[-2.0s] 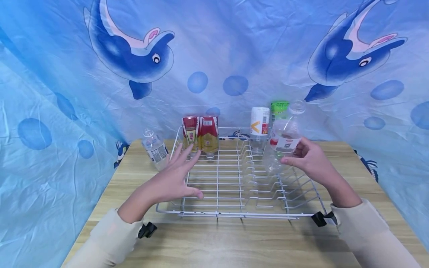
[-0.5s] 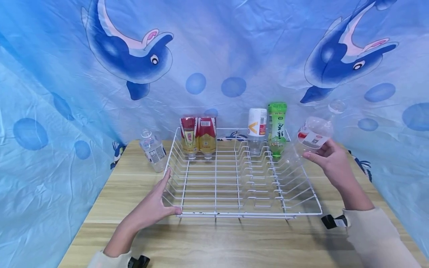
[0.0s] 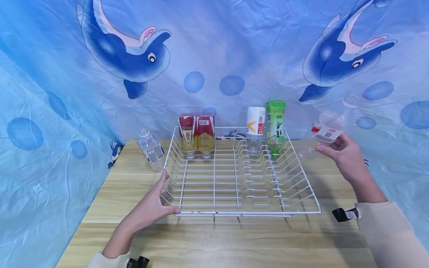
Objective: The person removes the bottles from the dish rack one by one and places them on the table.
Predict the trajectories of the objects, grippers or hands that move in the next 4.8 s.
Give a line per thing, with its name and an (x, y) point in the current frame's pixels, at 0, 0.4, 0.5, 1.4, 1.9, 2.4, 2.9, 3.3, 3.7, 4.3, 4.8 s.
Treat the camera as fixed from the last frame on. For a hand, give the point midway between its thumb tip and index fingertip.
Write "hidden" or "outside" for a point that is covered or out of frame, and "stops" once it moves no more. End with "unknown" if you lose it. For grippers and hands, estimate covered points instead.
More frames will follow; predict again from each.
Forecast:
clear water bottle with red and white label: (327, 132) (328, 134) (328, 134) (324, 143) (323, 147) (321, 150) (320, 153) (319, 153) (321, 155) (320, 153) (314, 157)
right hand: (318, 141) (323, 143) (323, 143) (321, 150) (320, 153) (318, 156) (317, 158) (317, 160) (317, 160) (317, 165) (327, 158)

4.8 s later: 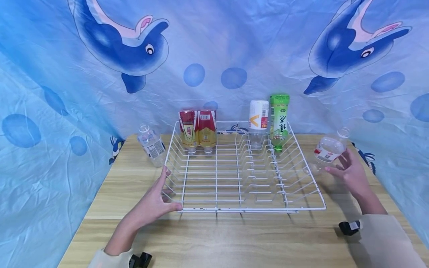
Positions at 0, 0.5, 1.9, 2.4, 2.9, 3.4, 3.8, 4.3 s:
right hand: (332, 154) (353, 134) (301, 121) (280, 123) (268, 120) (260, 115) (257, 116) (254, 119)

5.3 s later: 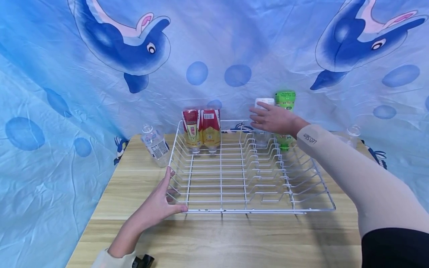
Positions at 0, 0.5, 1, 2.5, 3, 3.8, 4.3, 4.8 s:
clear bottle with wide white and orange label: (263, 122) (263, 122) (263, 121) (268, 111) (267, 110) (271, 108) (272, 111) (268, 119)
right hand: (259, 122) (258, 122) (257, 122) (261, 112) (259, 111) (262, 109) (263, 109) (261, 113)

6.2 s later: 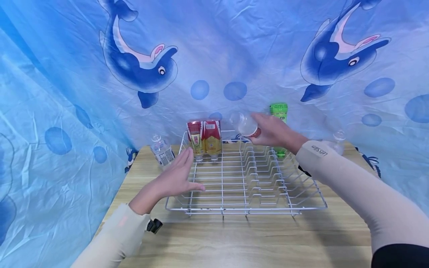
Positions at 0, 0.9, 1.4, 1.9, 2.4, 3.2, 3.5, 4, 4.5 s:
clear bottle with wide white and orange label: (247, 124) (249, 123) (246, 125) (245, 125) (243, 123) (239, 124) (238, 124) (237, 126) (235, 127)
left hand: (196, 169) (221, 141) (227, 137) (234, 135) (241, 134) (240, 133) (239, 134) stops
right hand: (245, 128) (245, 124) (242, 123) (241, 122) (239, 121) (236, 123) (234, 124) (232, 125) (242, 129)

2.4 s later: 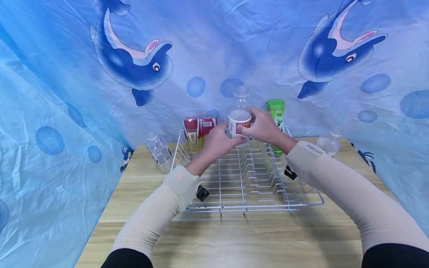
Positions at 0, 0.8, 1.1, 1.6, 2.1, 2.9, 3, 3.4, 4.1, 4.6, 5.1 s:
clear bottle with wide white and orange label: (240, 121) (236, 122) (235, 122) (234, 124) (232, 125) (222, 123) (219, 124) (206, 124) (180, 131) (155, 149) (145, 159)
left hand: (238, 132) (237, 131) (236, 132) (234, 134) (233, 133) (223, 132) (220, 132) (207, 132) (181, 138) (157, 156) (146, 167)
right hand: (236, 119) (233, 121) (231, 122) (229, 124) (240, 127) (280, 164) (285, 165) (295, 171) (300, 180) stops

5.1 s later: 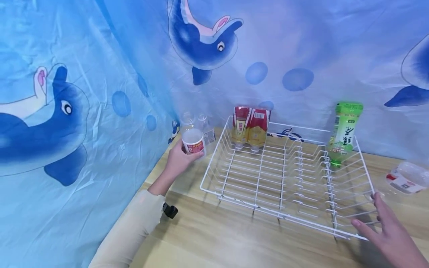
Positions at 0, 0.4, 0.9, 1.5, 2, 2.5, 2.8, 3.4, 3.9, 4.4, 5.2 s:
clear bottle with wide white and orange label: (192, 139) (188, 142) (189, 144) (190, 144) (190, 144) (193, 144) (193, 144) (197, 144) (204, 154) stops
left hand: (192, 147) (188, 149) (189, 149) (190, 151) (189, 151) (190, 151) (190, 150) (181, 148) (178, 135) (204, 130) (238, 118)

